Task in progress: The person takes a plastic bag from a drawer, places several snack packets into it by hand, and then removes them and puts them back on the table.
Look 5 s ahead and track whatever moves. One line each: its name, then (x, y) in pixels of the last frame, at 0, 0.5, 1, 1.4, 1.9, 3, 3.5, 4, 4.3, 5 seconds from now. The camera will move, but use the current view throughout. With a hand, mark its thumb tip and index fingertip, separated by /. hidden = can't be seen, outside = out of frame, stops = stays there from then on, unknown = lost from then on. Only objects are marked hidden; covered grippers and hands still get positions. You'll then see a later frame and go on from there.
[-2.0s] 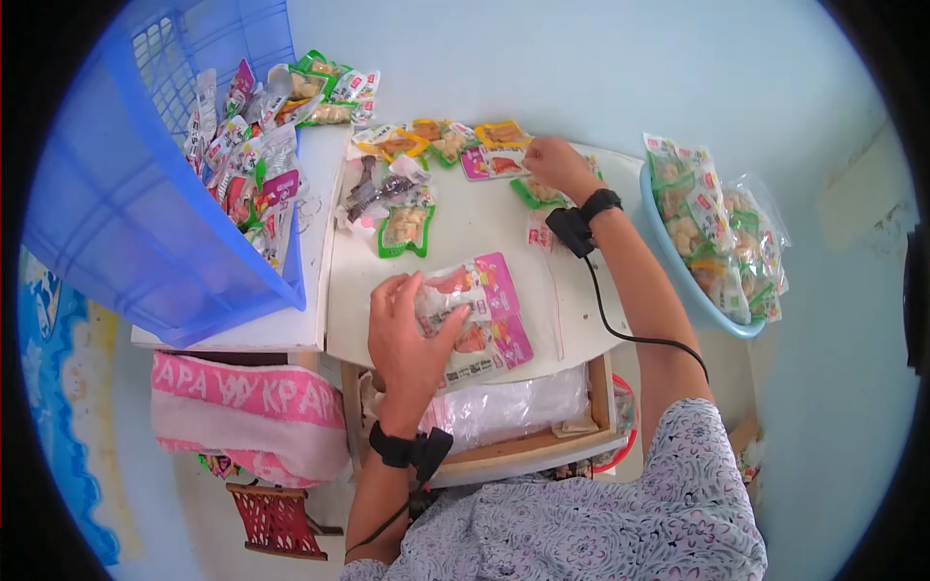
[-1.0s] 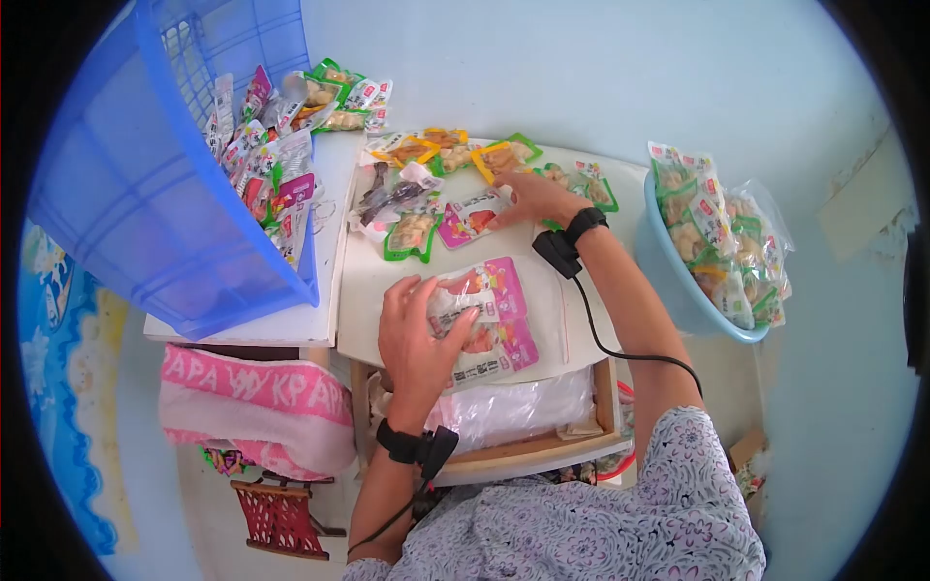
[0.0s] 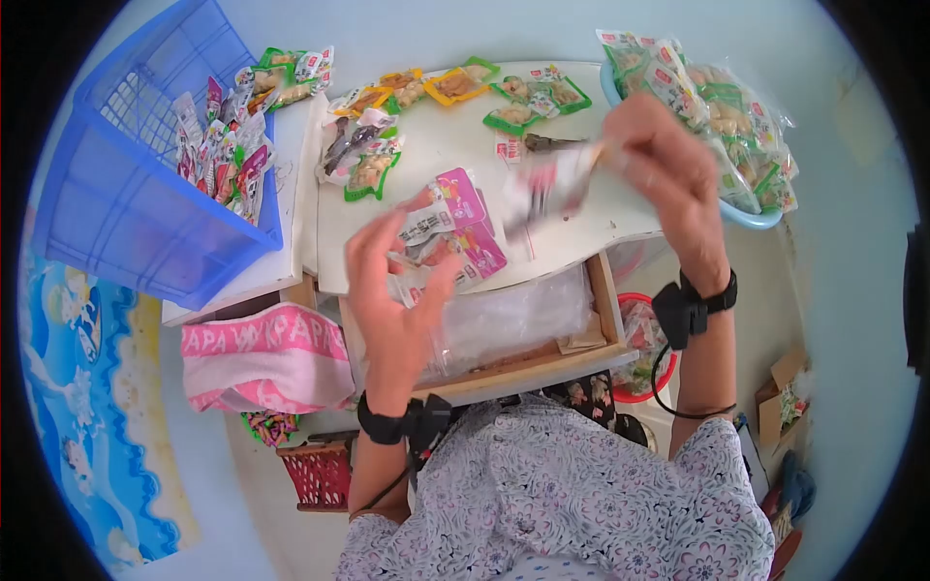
pink and white snack packet: (549, 189) (557, 302) (584, 237) (590, 225) (564, 226) (456, 263) (457, 263) (443, 203) (447, 202) (497, 188)
clear zip bag with pink snack packets: (458, 228) (458, 228) (458, 228) (458, 228) (472, 227) (459, 236) (455, 239) (402, 179) (419, 189) (467, 164)
left hand: (457, 264)/(407, 217) (542, 306)/(526, 276) (524, 250)/(507, 221) (541, 234)/(516, 188) (535, 230)/(538, 192) (447, 256)/(397, 224) (441, 264)/(399, 232) (438, 262)/(345, 224) (454, 242)/(382, 187) (464, 217)/(433, 186)
right hand: (608, 155)/(607, 148) (561, 263)/(563, 254) (620, 247)/(611, 226) (615, 234)/(607, 218) (582, 220)/(565, 210) (491, 250)/(505, 247) (493, 217)/(510, 166) (418, 121)/(326, 97) (436, 147)/(364, 106) (493, 218)/(520, 160)

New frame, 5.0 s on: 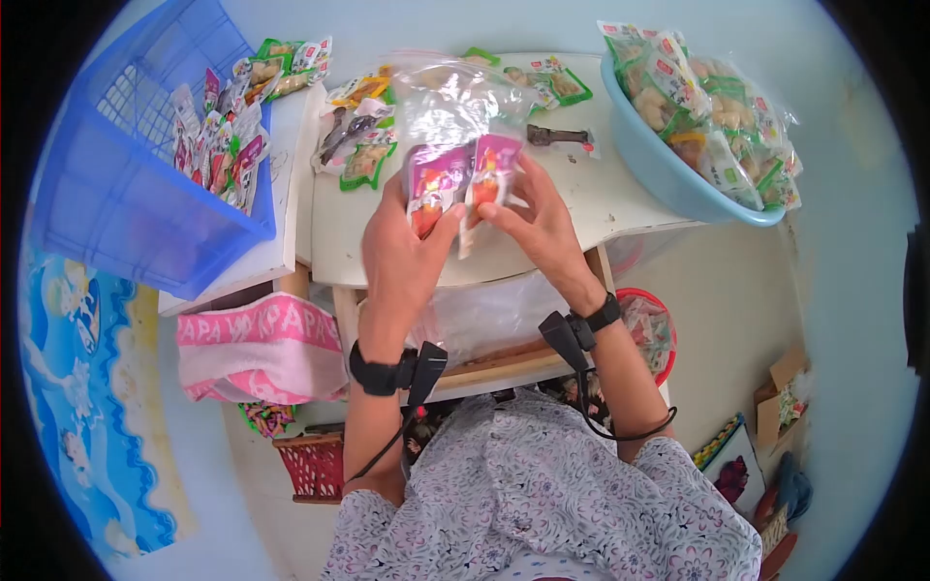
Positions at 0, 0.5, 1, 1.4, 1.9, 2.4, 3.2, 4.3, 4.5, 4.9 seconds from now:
pink and white snack packet: (491, 177) (510, 190) (512, 199) (513, 194) (472, 205) (485, 201) (471, 225) (458, 224) (461, 221) (477, 199)
clear zip bag with pink snack packets: (461, 153) (496, 152) (472, 177) (468, 182) (497, 177) (514, 177) (485, 199) (430, 196) (429, 191) (435, 176)
left hand: (456, 206)/(426, 175) (479, 202)/(443, 180) (471, 238)/(456, 207) (470, 239)/(451, 206) (442, 224)/(423, 162) (446, 233)/(440, 168) (433, 247)/(430, 177) (424, 240)/(415, 211) (421, 240)/(414, 213) (431, 225)/(424, 206)
right hand: (487, 208)/(516, 149) (510, 219)/(525, 163) (504, 230)/(516, 178) (505, 223)/(522, 178) (552, 194)/(567, 155) (591, 193)/(592, 169) (525, 183)/(524, 179) (476, 187)/(473, 173) (500, 213)/(484, 177) (508, 135)/(503, 126)

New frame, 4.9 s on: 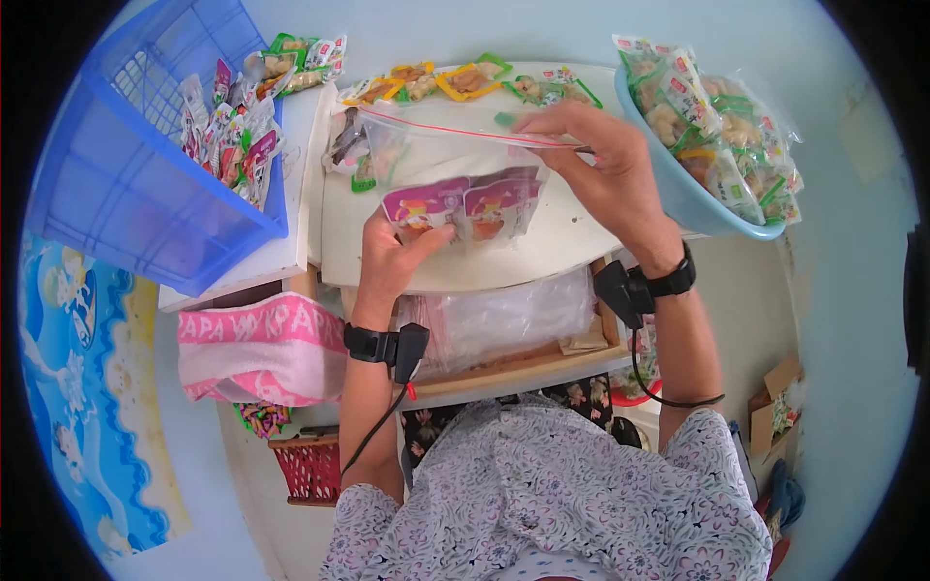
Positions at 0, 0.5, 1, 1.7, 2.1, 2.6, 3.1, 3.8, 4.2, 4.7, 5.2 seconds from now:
pink and white snack packet: (500, 206) (503, 214) (507, 203) (518, 211) (533, 214) (531, 216) (518, 215) (739, 350) (687, 378) (647, 382) (615, 385)
clear zip bag with pink snack packets: (462, 182) (474, 185) (470, 189) (480, 198) (489, 182) (498, 215) (484, 217) (725, 323) (681, 365) (619, 382) (610, 375)
left hand: (450, 230)/(442, 210) (453, 234)/(444, 207) (414, 180)/(418, 169) (442, 197)/(432, 159) (437, 165)/(440, 150) (476, 213)/(460, 141) (471, 238)/(463, 196) (480, 250)/(471, 209) (480, 231)/(468, 208) (453, 225)/(440, 206) (447, 222)/(431, 205)
right hand: (537, 146)/(532, 137) (514, 215)/(511, 166) (520, 181)/(508, 166) (529, 173)/(516, 175) (540, 127)/(531, 151) (525, 185)/(527, 196) (512, 208)/(515, 197) (758, 314)/(750, 308) (696, 363)/(693, 357) (632, 381)/(630, 379) (627, 373)/(625, 367)

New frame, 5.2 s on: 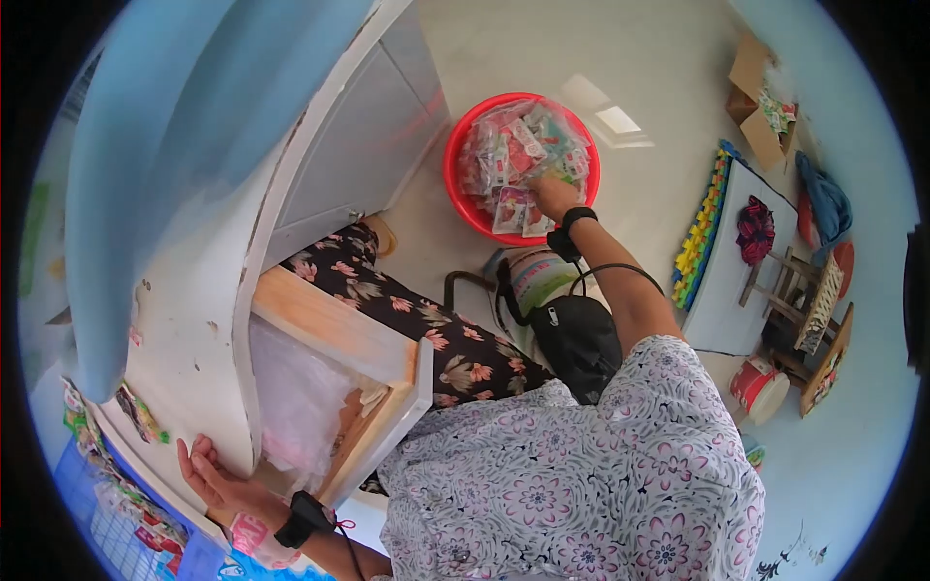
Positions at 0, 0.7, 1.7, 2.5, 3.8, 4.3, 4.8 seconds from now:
pink and white snack packet: (538, 218) (517, 252) hidden hidden hidden hidden hidden
clear zip bag with pink snack packets: (523, 211) (500, 250) hidden hidden hidden hidden hidden
clear zip bag with red seal: hidden hidden (282, 486) (291, 471) (289, 549) outside (196, 482)
left hand: (192, 461)/(179, 441) (200, 467)/(184, 447) (277, 498)/(268, 490) (290, 485)/(286, 477) (286, 548)/(289, 550) outside (177, 490)/(178, 487)
right hand: (540, 200)/(532, 192) (497, 169)/(487, 163) (298, 488)/(291, 482) (309, 468)/(304, 467) (290, 551)/(291, 548) outside (193, 457)/(188, 448)

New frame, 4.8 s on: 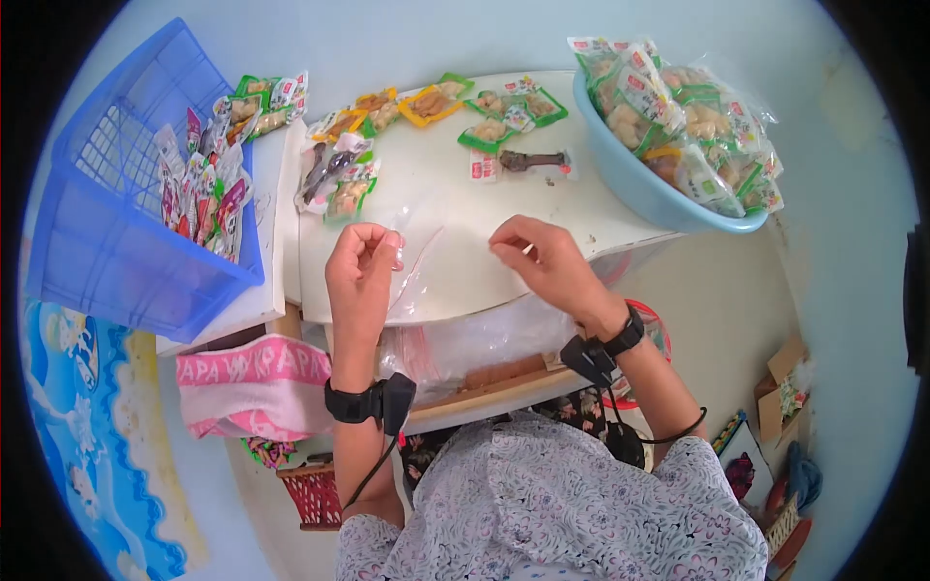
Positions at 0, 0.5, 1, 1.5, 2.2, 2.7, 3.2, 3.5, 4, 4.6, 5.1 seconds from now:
clear zip bag with red seal: (407, 261) (399, 249) (390, 254) (401, 255) (429, 250) (428, 240) (424, 253) (417, 265) (445, 257) (477, 267) (458, 261)
green-edged snack packet: (491, 132) (491, 132) (486, 134) (482, 112) (514, 255) (510, 270) (510, 277) (532, 256) (516, 285) (484, 271) (446, 248)
left hand: (393, 238)/(392, 240) (414, 250)/(412, 254) (413, 252)/(411, 255) (412, 251)/(410, 254) (467, 255)/(460, 255) (469, 259)/(462, 251) (472, 268)/(466, 259) (447, 257)/(452, 258) (450, 261)/(452, 261) (501, 280)/(507, 273) (503, 284)/(505, 284)
right hand: (499, 249)/(497, 243) (540, 182)/(533, 165) (483, 145)/(485, 118) (487, 128)/(485, 106) (523, 253)/(507, 245) (512, 257)/(507, 216) (529, 297)/(550, 274) (555, 274)/(556, 271) (546, 316)/(533, 295) (518, 274)/(515, 271) (484, 275)/(477, 260)

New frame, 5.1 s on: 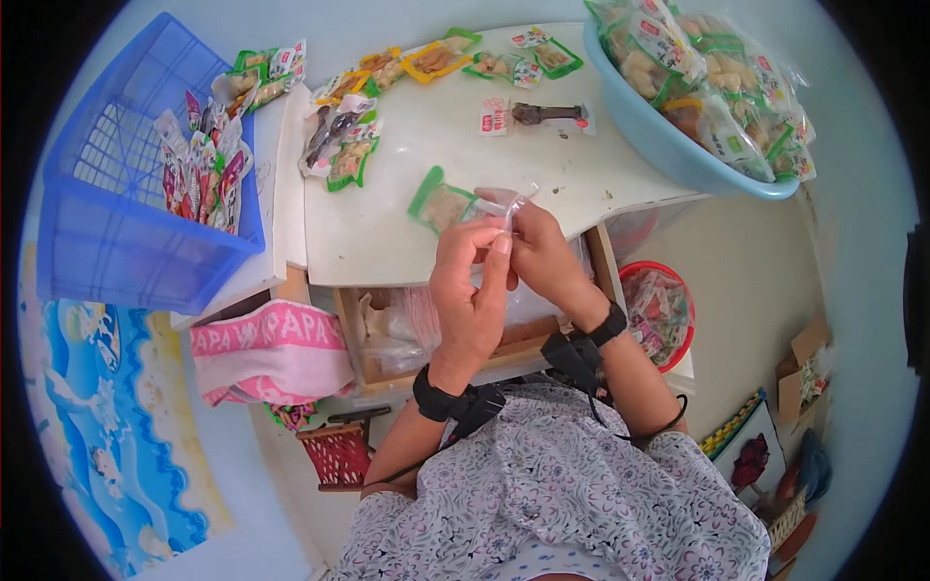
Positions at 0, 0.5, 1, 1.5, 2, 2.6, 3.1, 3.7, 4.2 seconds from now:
clear zip bag with red seal: (458, 218) (432, 206) (400, 208) (396, 210) (398, 211) (409, 204) (416, 209) (435, 208) (480, 220)
green-edged snack packet: (449, 205) (416, 205) (379, 212) (379, 214) (378, 215) (384, 211) (394, 216) (405, 216) (429, 230)
green-edged snack packet: (350, 160) (350, 160) (350, 160) (350, 160) (355, 171) (497, 163) (539, 230) (514, 242) (491, 209)
left hand: (504, 242)/(507, 243) (473, 226)/(472, 220) (438, 222)/(443, 219) (446, 232)/(441, 229) (446, 234)/(441, 233) (450, 228)/(449, 230) (480, 238)/(476, 233) (460, 235)/(455, 229) (578, 262)/(573, 254)
right hand: (487, 232)/(480, 217) (489, 206)/(493, 202) (475, 188)/(465, 190) (370, 125)/(379, 116) (368, 146)/(380, 136) (538, 185)/(540, 179) (570, 244)/(565, 228) (555, 265)/(545, 251) (541, 248)/(536, 207)

